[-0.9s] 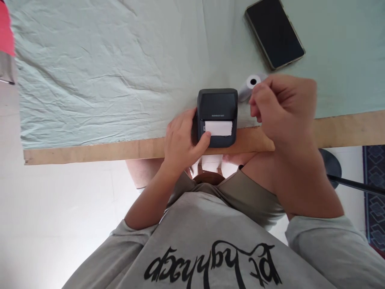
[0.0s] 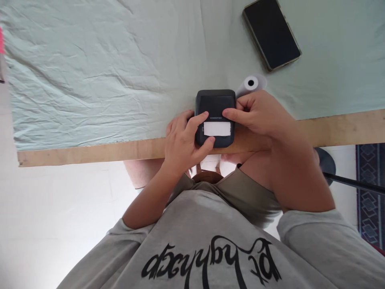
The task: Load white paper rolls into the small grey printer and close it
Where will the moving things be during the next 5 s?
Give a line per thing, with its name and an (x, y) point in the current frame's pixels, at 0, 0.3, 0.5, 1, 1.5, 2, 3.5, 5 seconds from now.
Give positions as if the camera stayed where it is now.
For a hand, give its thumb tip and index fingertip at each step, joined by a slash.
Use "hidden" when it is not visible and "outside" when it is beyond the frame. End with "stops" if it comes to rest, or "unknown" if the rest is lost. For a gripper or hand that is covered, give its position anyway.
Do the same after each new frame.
left hand: (213, 137)/(206, 114) (218, 143)/(200, 108) (218, 150)/(198, 108) (219, 152)/(198, 108) (220, 153)/(198, 110) (220, 148)/(202, 111) (214, 138)/(198, 111) (196, 137)/(199, 111)
right hand: (219, 114)/(247, 119) (218, 112)/(247, 119) (221, 110)/(245, 123) (223, 103)/(244, 122) (228, 97)/(239, 123) (227, 106)/(239, 124) (234, 93)/(244, 94) unknown

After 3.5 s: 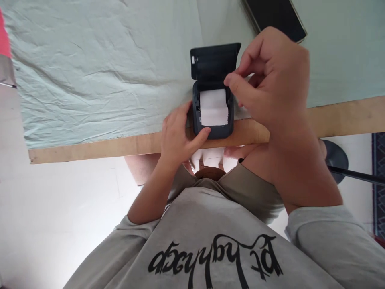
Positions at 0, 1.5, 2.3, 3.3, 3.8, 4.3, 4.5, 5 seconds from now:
white paper roll with wide black core: (213, 103) hidden (285, 58) stops
white paper roll with narrow core: (246, 74) (246, 74) (246, 74) (246, 74) (218, 87) (212, 96) (212, 98) (211, 103)
left hand: (211, 129)/(195, 103) (190, 128)/(196, 102) (190, 128)/(196, 103) (190, 129)/(196, 103) (191, 129)/(197, 102) (193, 127)/(197, 102) (198, 123)/(197, 103) (211, 111)/(198, 79)

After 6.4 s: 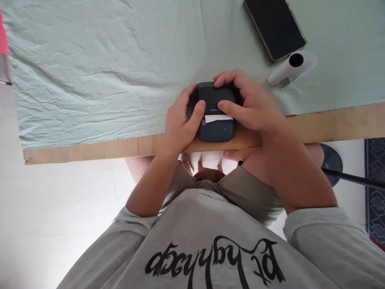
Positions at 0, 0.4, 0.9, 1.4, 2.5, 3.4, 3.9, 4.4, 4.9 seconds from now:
left hand: (206, 104)/(200, 87) (205, 104)/(202, 87) (207, 108)/(207, 86) (206, 107)/(205, 84) (204, 112)/(203, 83) (203, 111)/(200, 90) (205, 109)/(200, 89) stops

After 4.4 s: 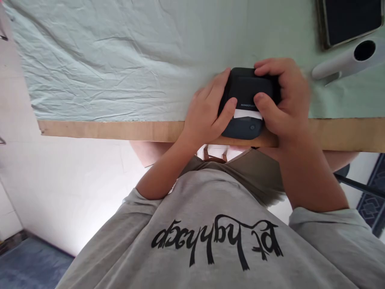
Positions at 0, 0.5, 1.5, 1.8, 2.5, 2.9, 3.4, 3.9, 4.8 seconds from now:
left hand: (235, 99)/(237, 70) (237, 98)/(238, 68) (239, 141)/(224, 89) (238, 141)/(222, 90) (239, 140)/(226, 90) (231, 122)/(225, 91) (231, 122)/(226, 91) (231, 122)/(226, 92) (225, 120)/(225, 91)
right hand: (255, 97)/(249, 76) (254, 97)/(250, 78) (264, 91)/(249, 75) (282, 77)/(257, 72) (269, 90)/(255, 66) (249, 112)/(262, 66) (289, 71)/(293, 50) (256, 97)/(243, 81) unknown

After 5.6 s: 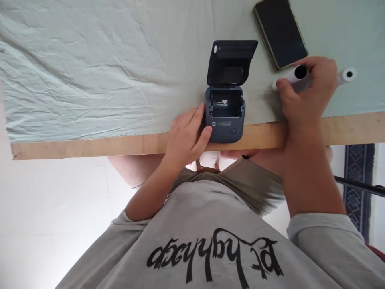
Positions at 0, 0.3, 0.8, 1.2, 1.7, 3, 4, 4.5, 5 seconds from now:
white paper roll with wide black core: (292, 78) (287, 80) (286, 82) (285, 83) (277, 81) (228, 92) (224, 96) (223, 104) (224, 111)
left hand: (211, 127)/(207, 105) (211, 127)/(206, 105) (210, 127)/(207, 106) (211, 127)/(206, 106) (212, 129)/(206, 106) (213, 129)/(207, 105) (213, 130)/(207, 104) (213, 129)/(207, 105) (221, 123)/(206, 106)
right hand: (276, 87)/(289, 68) (279, 93)/(293, 69) (278, 94)/(296, 66) (282, 91)/(290, 83) (272, 93)/(280, 86) (228, 95)/(235, 92) (231, 103)/(221, 98) (232, 110)/(227, 112) (227, 133)/(225, 135)

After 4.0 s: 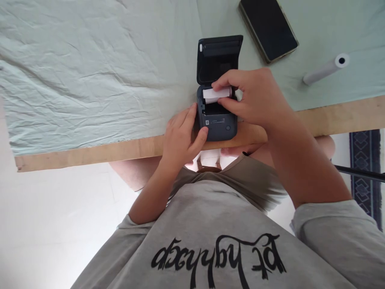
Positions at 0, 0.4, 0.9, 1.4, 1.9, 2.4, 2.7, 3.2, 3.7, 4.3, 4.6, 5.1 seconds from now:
white paper roll with wide black core: (217, 94) (216, 102) (217, 109) stops
left hand: (207, 128)/(200, 104) (207, 127)/(201, 104) (215, 121)/(199, 105) (213, 126)/(199, 105) (214, 127)/(196, 102) (218, 134)/(209, 106) (217, 132)/(210, 107) (217, 133)/(199, 102) (220, 146)/(199, 103) (225, 143)/(202, 103) (217, 131)/(200, 103) (213, 128)/(199, 105)
right hand: (223, 101)/(213, 96) (225, 107)/(219, 110) (222, 131)/(220, 133) (235, 84)/(258, 32) (228, 103)/(229, 83) (222, 107)/(224, 76) (221, 108)/(218, 82) (231, 102)/(228, 79) (240, 93)/(231, 82) (240, 100)/(232, 80) (225, 113)/(232, 80) (233, 70)/(239, 71)

